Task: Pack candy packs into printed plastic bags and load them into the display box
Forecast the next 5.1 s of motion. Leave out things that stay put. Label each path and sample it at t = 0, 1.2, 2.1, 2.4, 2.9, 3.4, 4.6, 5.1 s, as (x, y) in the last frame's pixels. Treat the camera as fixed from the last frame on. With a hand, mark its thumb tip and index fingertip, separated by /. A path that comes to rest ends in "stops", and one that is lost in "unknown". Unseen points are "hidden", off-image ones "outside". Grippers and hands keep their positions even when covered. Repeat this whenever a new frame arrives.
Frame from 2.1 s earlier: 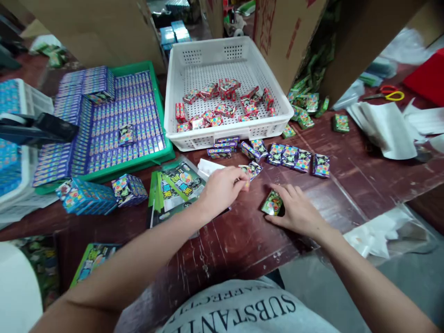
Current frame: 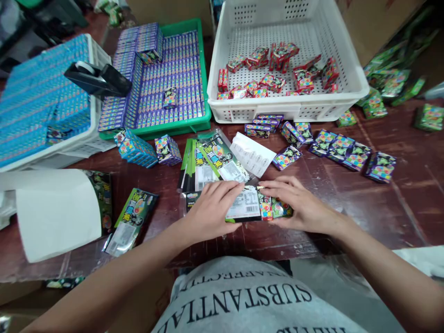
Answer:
green candy pack: (281, 208) (267, 188) hidden hidden hidden hidden hidden hidden
green and black printed plastic bag: (228, 203) (233, 201) (223, 219) (222, 215) (222, 215) (228, 210) (237, 196) (237, 196)
left hand: (237, 222)/(245, 185) (246, 215)/(240, 180) (220, 201)/(220, 191) (214, 188)/(219, 186) (221, 186)/(222, 189) (227, 189)/(229, 186) (237, 135)/(234, 141) (234, 133)/(229, 133)
right hand: (270, 219)/(257, 192) (276, 204)/(259, 172) (244, 197)/(248, 178) (240, 195)/(237, 190) (234, 185)/(237, 188) (255, 161)/(259, 146) (279, 133)/(278, 136) (268, 138)/(271, 143)

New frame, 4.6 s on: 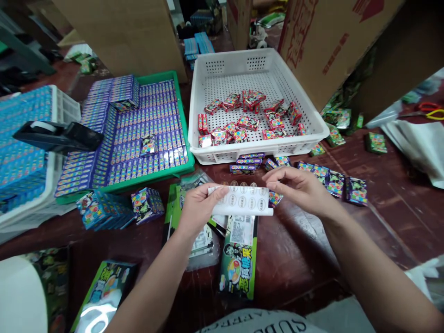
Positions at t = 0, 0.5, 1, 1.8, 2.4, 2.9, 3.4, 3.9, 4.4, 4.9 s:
green and black printed plastic bag: (239, 254) (239, 254) (239, 254) (239, 254) (245, 284) (247, 299) (243, 318) (221, 261) (237, 321) (227, 315)
white sticker sheet: (241, 200) (243, 197) (237, 193) (232, 181) stops
left hand: (229, 188)/(226, 191) (226, 186)/(220, 183) (223, 180)/(219, 182) (239, 205)/(230, 188) (241, 249)/(250, 239) (240, 269)/(248, 260) (247, 293)/(241, 277) (197, 321)/(184, 289) (232, 311)/(222, 282) (201, 297)/(196, 288)
right hand: (272, 185)/(270, 185) (261, 187)/(263, 189) (268, 173)/(266, 173) (274, 185)/(278, 152) (254, 245)/(253, 201) (262, 274)/(262, 220) (250, 272)/(233, 257) (261, 266)/(281, 222) (253, 291)/(253, 240) (231, 284)/(241, 243)

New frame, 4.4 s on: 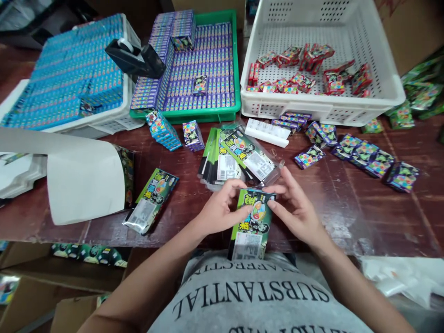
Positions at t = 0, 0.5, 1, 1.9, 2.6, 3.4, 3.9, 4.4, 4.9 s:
green and black printed plastic bag: (251, 225) (243, 219) (239, 222) (248, 224) (195, 204) (146, 204) stops
green and black printed plastic bag: (248, 154) (248, 154) (248, 154) (248, 154) (248, 154) (235, 190) (227, 221) (212, 270) (223, 215)
left hand: (253, 210)/(249, 191) (231, 196)/(227, 191) (226, 191)/(231, 190) (241, 200)/(241, 196) (199, 209)/(152, 178) (217, 204)/(210, 193) (226, 214)/(219, 201) (230, 275)/(232, 259) (208, 205)/(214, 200)
right hand: (273, 205)/(284, 169) (255, 195)/(274, 167) (248, 196)/(257, 162) (250, 200)/(255, 201) (186, 188)/(185, 179) (249, 205)/(239, 194) (237, 229)/(225, 219) (231, 265)/(235, 264) (221, 212)/(225, 208)

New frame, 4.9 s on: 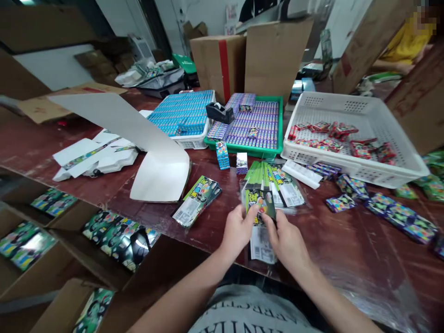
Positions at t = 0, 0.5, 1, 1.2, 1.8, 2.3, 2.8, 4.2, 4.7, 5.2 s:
green and black printed plastic bag: (261, 225) (253, 223) (253, 212) (256, 214) (251, 215) (236, 209) (226, 203) (236, 184) (261, 185) (273, 182)
blue candy pack: hidden (221, 147) (221, 147) (221, 147) (221, 147) (256, 159) (265, 207) hidden hidden hidden
purple candy pack: hidden hidden hidden hidden hidden hidden hidden (270, 163) (296, 168) (325, 182)
left hand: (258, 207)/(258, 207) (248, 207)/(243, 194) (247, 190)/(247, 192) (251, 191)/(251, 193) (255, 195)/(258, 196) (237, 191)/(243, 195) (202, 184)/(203, 187) (207, 182)/(208, 184) (232, 177)/(232, 180) (250, 165)/(247, 169)
right hand: (265, 217)/(264, 220) (258, 206)/(256, 194) (258, 194)/(255, 194) (258, 189)/(259, 193) (229, 156)/(226, 141) (260, 173)/(258, 148) (269, 223)/(261, 194) (261, 167)/(273, 164) (298, 177)/(304, 158) (330, 182)/(334, 170)

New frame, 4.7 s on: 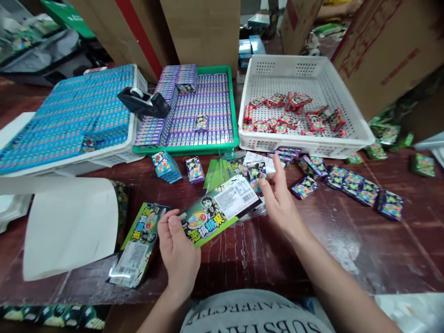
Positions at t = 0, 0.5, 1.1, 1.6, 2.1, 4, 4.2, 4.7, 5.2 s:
green and black printed plastic bag: (219, 209) (226, 202) (242, 205) (236, 196) (242, 195) hidden (270, 213) (251, 223) (249, 217)
purple candy pack: (256, 175) (290, 188) (302, 199) hidden hidden hidden hidden hidden hidden
green candy pack: hidden hidden hidden hidden hidden (387, 178) (353, 215) (315, 228) (306, 214)
left hand: (174, 216)/(178, 213) (197, 189)/(197, 190) (227, 178)/(220, 179) (219, 170)/(213, 172) (225, 176)/(221, 178) unknown
right hand: (260, 187)/(263, 160) (295, 187)/(297, 169) (303, 197)/(295, 182) (283, 122)/(275, 115) (321, 188)/(314, 180) (401, 170)/(389, 165) (357, 209)/(348, 198) (323, 223)/(312, 213) (309, 214)/(304, 203)

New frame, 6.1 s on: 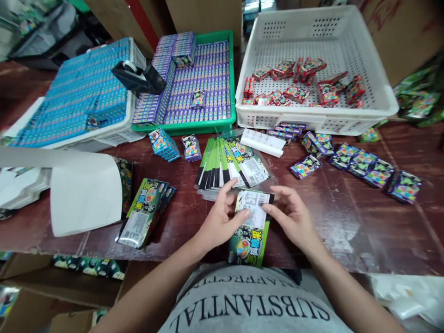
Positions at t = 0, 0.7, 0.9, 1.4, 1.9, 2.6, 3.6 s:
white sticker sheet: (262, 142) (262, 142) (262, 142) (260, 141) (257, 147) (258, 158) (249, 135)
left hand: (250, 213)/(241, 184) (244, 193)/(244, 194) (244, 196)/(245, 196) (249, 153)/(250, 147) (252, 138)/(253, 124) (260, 151)/(257, 134) (247, 179)/(254, 173)
right hand: (266, 208)/(269, 188) (258, 194)/(258, 195) (260, 195)/(257, 197) (265, 132)/(258, 128) (269, 134)/(260, 125) (277, 141)/(271, 116) (277, 184)/(280, 155)

